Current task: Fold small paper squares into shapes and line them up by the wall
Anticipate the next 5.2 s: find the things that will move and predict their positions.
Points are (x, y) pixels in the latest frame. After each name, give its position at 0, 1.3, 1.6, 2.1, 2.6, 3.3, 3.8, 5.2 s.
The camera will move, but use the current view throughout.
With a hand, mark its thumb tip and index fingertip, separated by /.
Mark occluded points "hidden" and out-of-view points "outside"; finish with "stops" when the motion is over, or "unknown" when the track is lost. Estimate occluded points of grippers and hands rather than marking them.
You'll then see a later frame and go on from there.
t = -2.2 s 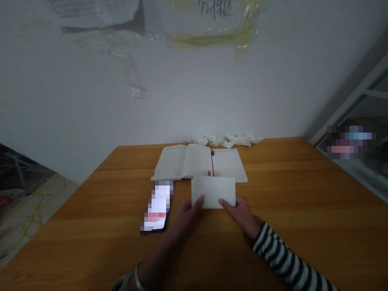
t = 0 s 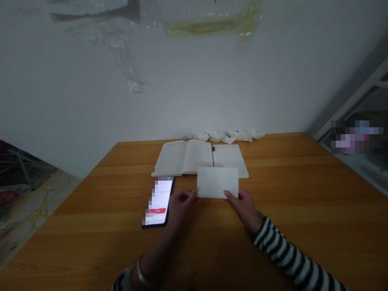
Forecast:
white paper sheet: (218, 183) (212, 193) (212, 194) (212, 195) (212, 196) (212, 196) (212, 196) (208, 234)
left hand: (198, 189)/(194, 198) (200, 189)/(204, 193) (200, 190)/(203, 196) (199, 190)/(203, 193) (199, 191)/(201, 192) (199, 191)/(203, 193) (199, 192)/(202, 196) (210, 214)/(207, 222)
right hand: (225, 191)/(224, 195) (224, 192)/(225, 194) (232, 189)/(234, 200) (230, 190)/(236, 201) (230, 190)/(235, 201) (230, 189)/(236, 200) (229, 189)/(235, 197) (217, 207)/(211, 195)

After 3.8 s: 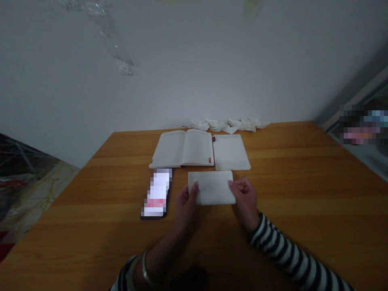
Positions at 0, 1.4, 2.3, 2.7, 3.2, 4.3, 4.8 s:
white paper sheet: (212, 188) (207, 226) (209, 214) (206, 205) (196, 191) (214, 224) (220, 203)
left hand: (198, 184)/(202, 188) (209, 207)/(206, 214) (206, 190)/(204, 204) (200, 184)/(198, 197) (182, 176)/(182, 189) (213, 204)/(205, 216) (190, 178)/(192, 185)
right hand: (230, 181)/(235, 189) (217, 200)/(211, 187) (225, 184)/(222, 201) (217, 193)/(215, 203) (209, 207)/(210, 208) (213, 200)/(217, 207) (225, 185)/(224, 189)

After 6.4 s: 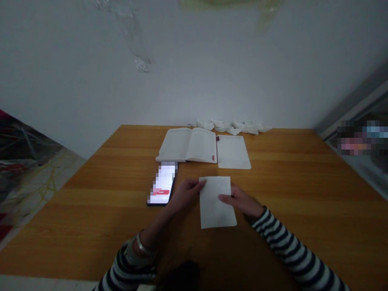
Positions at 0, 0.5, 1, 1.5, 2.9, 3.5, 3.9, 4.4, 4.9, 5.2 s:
white paper sheet: (216, 202) (220, 187) (217, 179) (219, 178) (216, 181) (218, 185) (224, 216) (225, 204) stops
left hand: (208, 181)/(206, 194) (197, 173)/(199, 163) (203, 183)/(210, 181) (211, 190)/(213, 192) (205, 177)/(209, 185) (208, 180)/(211, 186) (218, 199)/(213, 212) (214, 192)/(206, 189) (211, 194)/(207, 195) (212, 190)/(209, 190)
right hand: (219, 198)/(211, 195) (225, 185)/(218, 181) (233, 179)/(232, 164) (226, 187)/(224, 185) (221, 186)/(219, 190) (227, 181)/(224, 174) (218, 196)/(220, 207) (223, 186)/(223, 197) (222, 189)/(227, 201) (224, 189)/(228, 201)

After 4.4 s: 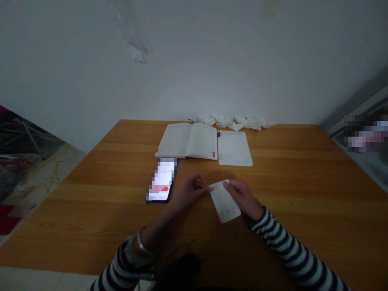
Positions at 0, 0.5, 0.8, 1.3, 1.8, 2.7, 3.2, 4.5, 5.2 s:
white paper sheet: (224, 201) (224, 204) (224, 201) (222, 200) (220, 203) (223, 199) hidden (213, 186) (214, 189)
left hand: (214, 189)/(205, 186) (211, 191)/(207, 192) (211, 188)/(209, 188) (214, 189)/(209, 189) (213, 189)/(206, 182) (222, 191)/(218, 206) (219, 187)/(222, 200) (209, 186)/(209, 180) (214, 197)/(212, 191)
right hand: (223, 183)/(223, 195) (222, 187)/(227, 198) (224, 186)/(228, 198) (226, 192)/(223, 195) (224, 191)/(224, 200) (229, 181)/(226, 192) unknown

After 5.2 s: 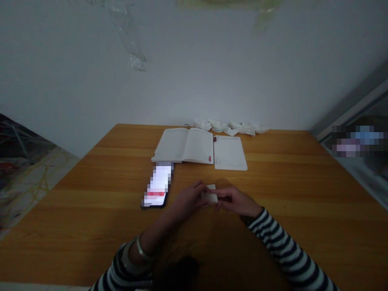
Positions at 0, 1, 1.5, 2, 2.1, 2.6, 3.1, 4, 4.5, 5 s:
white paper sheet: (210, 194) (212, 189) (211, 191) (212, 200) (212, 199) (214, 196) (214, 198) (215, 200) (216, 205) (217, 206)
left hand: (210, 202)/(209, 196) (209, 195)/(211, 192) (210, 198)/(212, 194) (211, 193)/(210, 194) (213, 196)/(212, 196) (212, 194)/(206, 200) (213, 194)/(205, 202) (212, 193)/(217, 188) (213, 195)/(217, 194) (212, 196)/(216, 195)
right hand: (215, 204)/(205, 194) (216, 192)/(210, 186) (217, 189)/(212, 184) (215, 196)/(215, 200) (216, 196)/(216, 199) (216, 192)/(214, 190) (219, 188)/(215, 196) (220, 189)/(213, 190) (221, 189)/(215, 188) (221, 188)/(214, 194)

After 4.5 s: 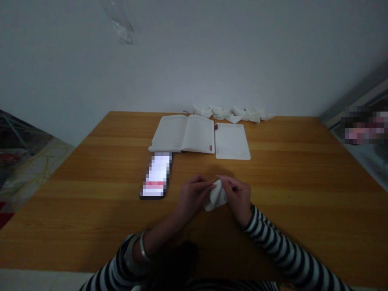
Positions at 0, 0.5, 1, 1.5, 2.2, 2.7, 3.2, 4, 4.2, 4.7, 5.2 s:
white paper sheet: (216, 196) (218, 196) (218, 194) (214, 196) (209, 188) (212, 184) (216, 182) (217, 183) (218, 183) (214, 186) (206, 197)
left hand: (214, 185)/(218, 184) (213, 187)/(217, 185) (212, 184)/(215, 184) (212, 182)/(213, 186) (200, 174)/(200, 181) (206, 178)/(203, 177) (206, 185)/(205, 178) (206, 176)/(212, 175) (209, 178)/(214, 175) (211, 181)/(213, 181) (208, 179)/(211, 188)
right hand: (222, 179)/(216, 178) (223, 178)/(215, 185) (215, 185)/(213, 172) (215, 182)/(216, 191) (208, 199)/(207, 183) (216, 184)/(215, 179) (219, 181)/(218, 173) (218, 181)/(216, 177) (221, 179)/(218, 180) (220, 180)/(217, 178) (222, 193)/(210, 178)

